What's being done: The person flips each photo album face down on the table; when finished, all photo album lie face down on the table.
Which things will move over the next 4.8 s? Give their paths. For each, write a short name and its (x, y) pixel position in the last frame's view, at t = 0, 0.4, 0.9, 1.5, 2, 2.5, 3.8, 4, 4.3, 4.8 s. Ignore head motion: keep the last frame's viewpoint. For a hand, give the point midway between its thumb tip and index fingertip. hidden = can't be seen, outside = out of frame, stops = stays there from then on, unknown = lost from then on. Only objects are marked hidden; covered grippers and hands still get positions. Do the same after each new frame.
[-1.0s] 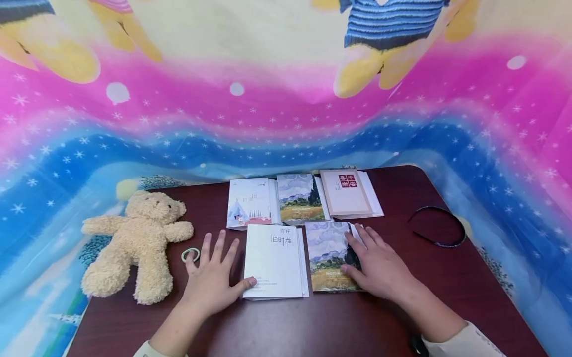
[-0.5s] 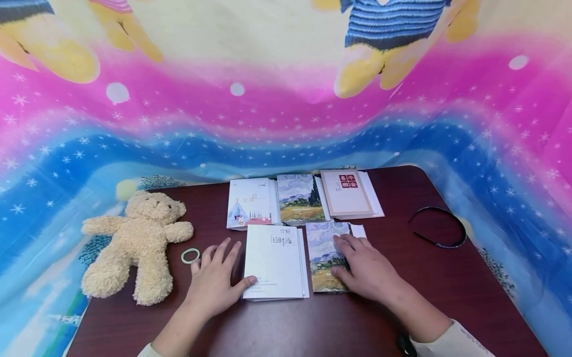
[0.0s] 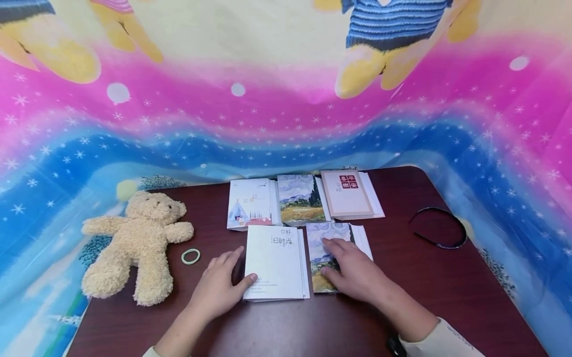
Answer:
white photo album with black lettering: (275, 263) (275, 263) (275, 263) (275, 264) (275, 263) (274, 261) (268, 257) (266, 257) (264, 258) (261, 258)
right hand: (325, 254) (315, 259) (302, 264) (294, 267) (294, 269) unknown

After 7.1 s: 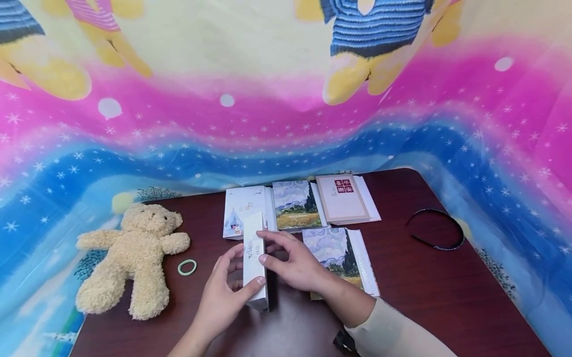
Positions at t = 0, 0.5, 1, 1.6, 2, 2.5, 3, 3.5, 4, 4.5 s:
white photo album with black lettering: (256, 264) (261, 264) (269, 265) (274, 267) (272, 269) (269, 271) (266, 273) (262, 274) stops
left hand: (256, 261) (253, 260) (259, 266) (269, 268) (271, 270) (271, 274) (269, 277) stops
right hand: (261, 245) (269, 246) (279, 246) (288, 247) (292, 250) (291, 257) (290, 260) (287, 263) stops

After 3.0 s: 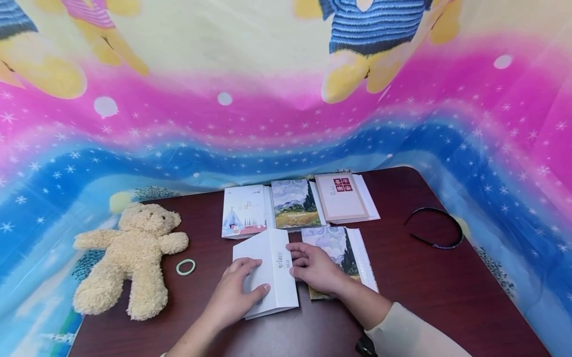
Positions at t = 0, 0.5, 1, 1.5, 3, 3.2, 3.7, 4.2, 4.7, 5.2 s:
left hand: (268, 276) (265, 276) (264, 277) (264, 276) (279, 267) (285, 266) (298, 265) (304, 265) (311, 265) (315, 266)
right hand: (289, 260) (287, 262) (285, 265) (285, 266) (306, 262) (313, 260) (331, 255) (341, 254) (350, 252) (356, 253)

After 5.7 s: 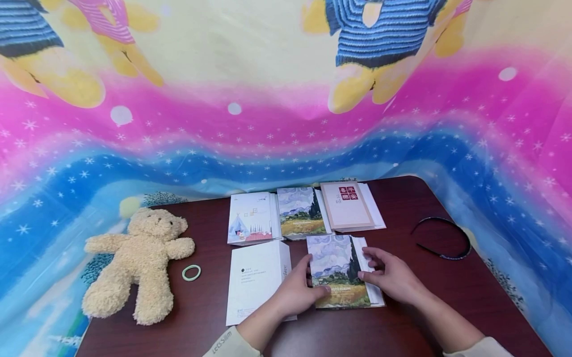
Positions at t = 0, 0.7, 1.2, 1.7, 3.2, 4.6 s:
landscape painting photo album with green spine: (342, 272) (341, 271) (340, 270) (338, 269) (331, 267) (323, 266)
right hand: (363, 262) (362, 264) (360, 263) (357, 264) (344, 268) (334, 267)

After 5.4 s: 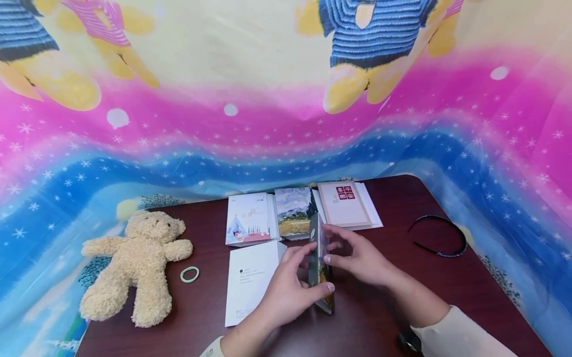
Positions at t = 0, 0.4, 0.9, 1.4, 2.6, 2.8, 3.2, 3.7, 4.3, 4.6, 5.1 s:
landscape painting photo album with green spine: (321, 264) (322, 263) (321, 263) (324, 262) (336, 262) (340, 263) (343, 264) (347, 266) (347, 269) (345, 271) (342, 272)
left hand: (329, 265) (331, 264) (327, 258) (330, 257) (345, 268) (346, 270) (348, 276) (351, 282) (345, 289) (343, 291) (338, 291)
right hand: (325, 243) (326, 236) (324, 235) (326, 238) (344, 238) (348, 240) (355, 241) (363, 243) (369, 247) (370, 250) (369, 253)

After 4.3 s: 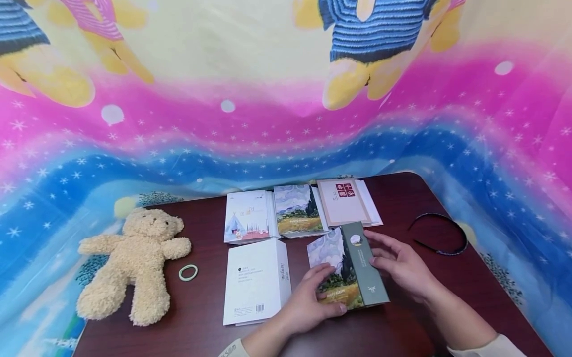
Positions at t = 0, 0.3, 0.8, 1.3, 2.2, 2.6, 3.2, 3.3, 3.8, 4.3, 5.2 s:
landscape painting photo album with green spine: (347, 269) (345, 270) (342, 272) (337, 272) (332, 273) stops
left hand: (345, 289) (342, 290) (337, 291) (333, 291) (331, 285) (328, 285) (316, 272) (313, 269) (290, 255) (267, 244) (238, 235)
right hand: (369, 246) (370, 249) (369, 252) (364, 257) (360, 264) (354, 260) (332, 250) (329, 248) (312, 240) (297, 231) (275, 226)

